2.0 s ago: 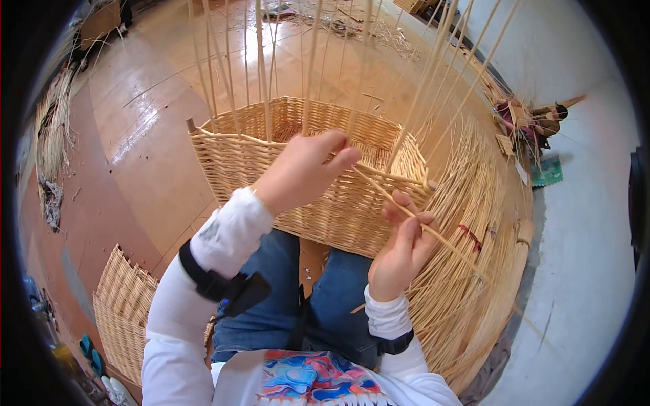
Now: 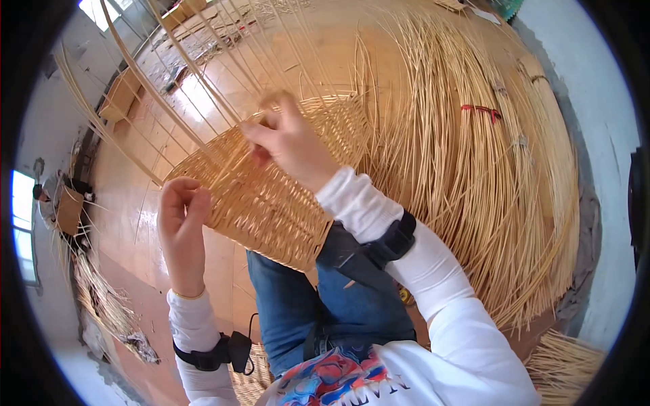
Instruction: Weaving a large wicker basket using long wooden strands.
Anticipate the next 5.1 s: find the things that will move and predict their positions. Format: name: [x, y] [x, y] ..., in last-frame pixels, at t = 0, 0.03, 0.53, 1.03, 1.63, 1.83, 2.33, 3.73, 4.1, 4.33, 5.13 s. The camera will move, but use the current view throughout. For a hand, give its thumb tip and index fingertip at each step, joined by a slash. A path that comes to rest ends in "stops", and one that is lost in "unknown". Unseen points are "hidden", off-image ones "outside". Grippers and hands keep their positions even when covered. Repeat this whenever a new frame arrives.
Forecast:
large rectangular wicker basket: [272, 183] [273, 184] [278, 180] [287, 167] [288, 168] [289, 168] [279, 160] [263, 162] [281, 147] [265, 149] [266, 155]
long thin wicker strand: [266, 120] [257, 117] [280, 96] [391, 289] [376, 353] [368, 369] [389, 267] hidden hidden hidden hidden
long thin wicker strand: hidden hidden hidden [444, 217] [444, 217] [444, 217] [444, 217] [476, 216] [475, 187] [473, 187] [482, 234]
left hand: [205, 195]/[202, 191] [203, 192]/[199, 185] [206, 178]/[212, 172] [240, 141]/[237, 159] [256, 154]/[265, 144] [252, 156]/[265, 151] [262, 174]/[266, 161] [142, 221]/[148, 215] [165, 221]/[169, 208] [206, 236]/[202, 220] [305, 101]/[293, 91]
right hand: [242, 123]/[244, 121] [234, 114]/[237, 106] [284, 70]/[284, 73] [320, 229]/[308, 213] [285, 212]/[295, 183] [264, 215]/[273, 187] [284, 154]/[285, 140] [382, 259]/[382, 260] [381, 262]/[369, 272] [370, 261]/[357, 273] [446, 272]/[437, 279]

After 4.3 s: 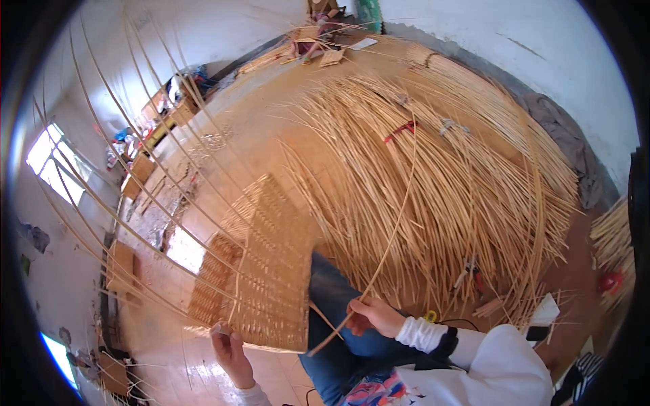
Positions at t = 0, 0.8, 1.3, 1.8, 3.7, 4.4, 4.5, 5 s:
large rectangular wicker basket: [256, 269] [261, 271] [269, 264] [270, 265] [265, 270] stops
long thin wicker strand: [404, 203] [460, 222] hidden hidden hidden hidden hidden hidden
long pale pointed wicker strand: hidden hidden hidden hidden hidden [397, 197] [397, 193] [359, 216]
left hand: [234, 333]/[227, 324] [251, 227]/[243, 224] [259, 228]/[250, 224] [260, 241]/[241, 227] [348, 306]/[349, 296] [348, 307]/[351, 300] [346, 305]/[349, 299] [366, 295]/[372, 300]
right hand: [353, 302]/[352, 315] [447, 273]/[447, 283] [436, 267]/[442, 259] [410, 249]/[417, 250] [394, 267]/[401, 265] [409, 247]/[414, 240] [408, 245]/[413, 238] [367, 267]/[364, 267]

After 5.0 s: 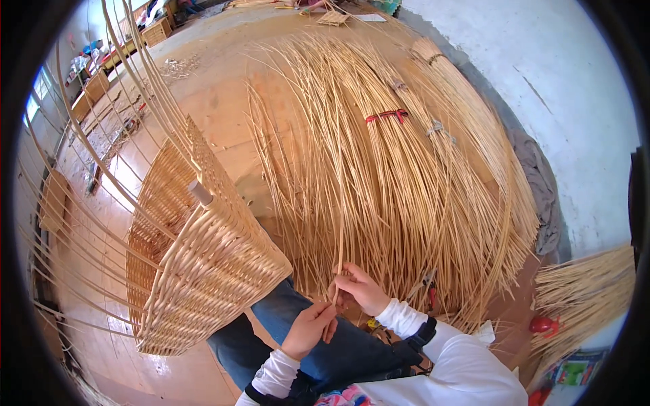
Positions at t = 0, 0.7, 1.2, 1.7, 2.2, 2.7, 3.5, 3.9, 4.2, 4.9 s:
large rectangular wicker basket: [201, 249] [201, 249] [201, 249] [201, 249] [199, 229] [201, 227] [201, 229] [203, 224] [200, 228] [199, 227]
long pale pointed wicker strand: [340, 208] [326, 218] [343, 209] [282, 264] [172, 307] [168, 288] [162, 305] [166, 312] [144, 323] [172, 296]
left hand: [334, 309]/[339, 314] [333, 331]/[349, 327] [288, 377]/[294, 386] [251, 368]/[250, 369] [151, 345]/[139, 337] [159, 344]/[146, 336] [158, 344]/[144, 337] [162, 343]/[148, 338] [157, 346]/[139, 334] [159, 344]/[140, 333]
right hand: [340, 275]/[334, 272] [333, 257]/[325, 254] [355, 177]/[349, 175] [255, 310]/[257, 305] [165, 305]/[167, 294] [161, 288]/[166, 277] [137, 300]/[140, 283] [144, 306]/[145, 289] [122, 317]/[121, 302] [158, 286]/[158, 272]

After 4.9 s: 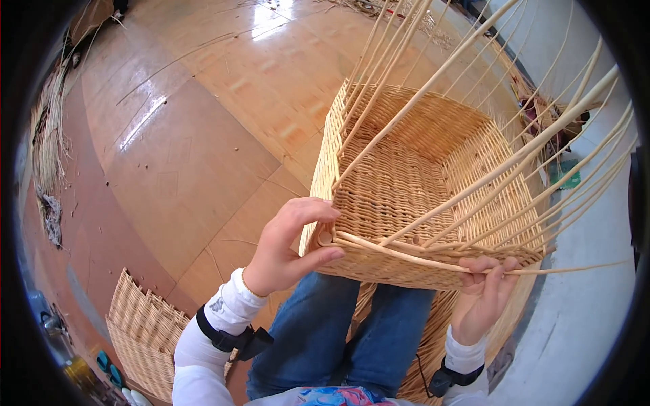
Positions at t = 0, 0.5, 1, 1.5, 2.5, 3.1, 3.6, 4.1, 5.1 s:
large rectangular wicker basket: [421, 188] [426, 187] [428, 188] [431, 194] [421, 190] [426, 191] [415, 195] [418, 188] [407, 187]
long pale pointed wicker strand: [477, 271] [472, 277] [474, 267] [486, 253] [487, 249] [498, 259] [505, 136] [527, 248] [576, 155]
left hand: [341, 255]/[334, 217] [344, 257]/[346, 220] [349, 258]/[348, 238] [344, 252]/[341, 231] [402, 276]/[398, 248] [399, 239]/[372, 226] [395, 225]/[366, 226] [412, 224]/[374, 219] [459, 228]/[429, 226]
right hand: [503, 267]/[505, 256] [491, 275]/[493, 268] [490, 265]/[491, 263] [472, 250]/[487, 239] [476, 244]/[485, 235] [481, 252]/[493, 240] [476, 146]/[519, 80] [523, 251]/[533, 227] [574, 186]/[600, 144]

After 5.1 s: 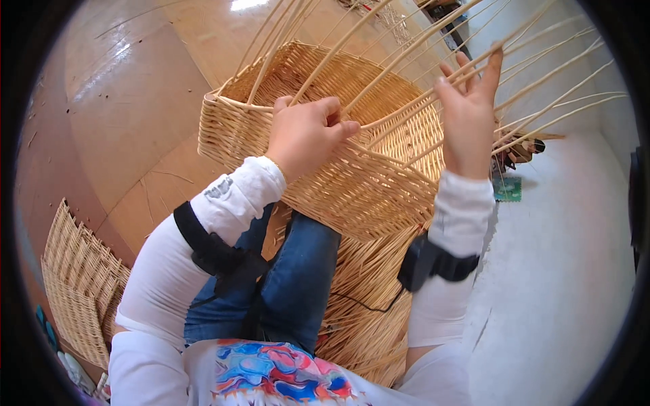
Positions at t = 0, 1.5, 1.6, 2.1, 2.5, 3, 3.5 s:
large rectangular wicker basket: [330, 137] [338, 143] [338, 146] [364, 153] [364, 161] [395, 202] [384, 192]
long pale pointed wicker strand: [467, 69] [509, 127] [489, 190] [496, 243] [464, 277] [457, 197] [464, 216]
left hand: [357, 132]/[330, 131] [403, 157]/[380, 152] [402, 158]/[380, 152] [441, 183]/[452, 174] [413, 211]/[411, 197] [399, 229]/[401, 210] [356, 209]/[335, 192]
right hand: [464, 89]/[499, 69] [499, 121]/[536, 110] [526, 194]/[539, 188] [484, 236]/[492, 227] [441, 234]/[430, 224] [423, 204]/[400, 204] [427, 206]/[419, 207]

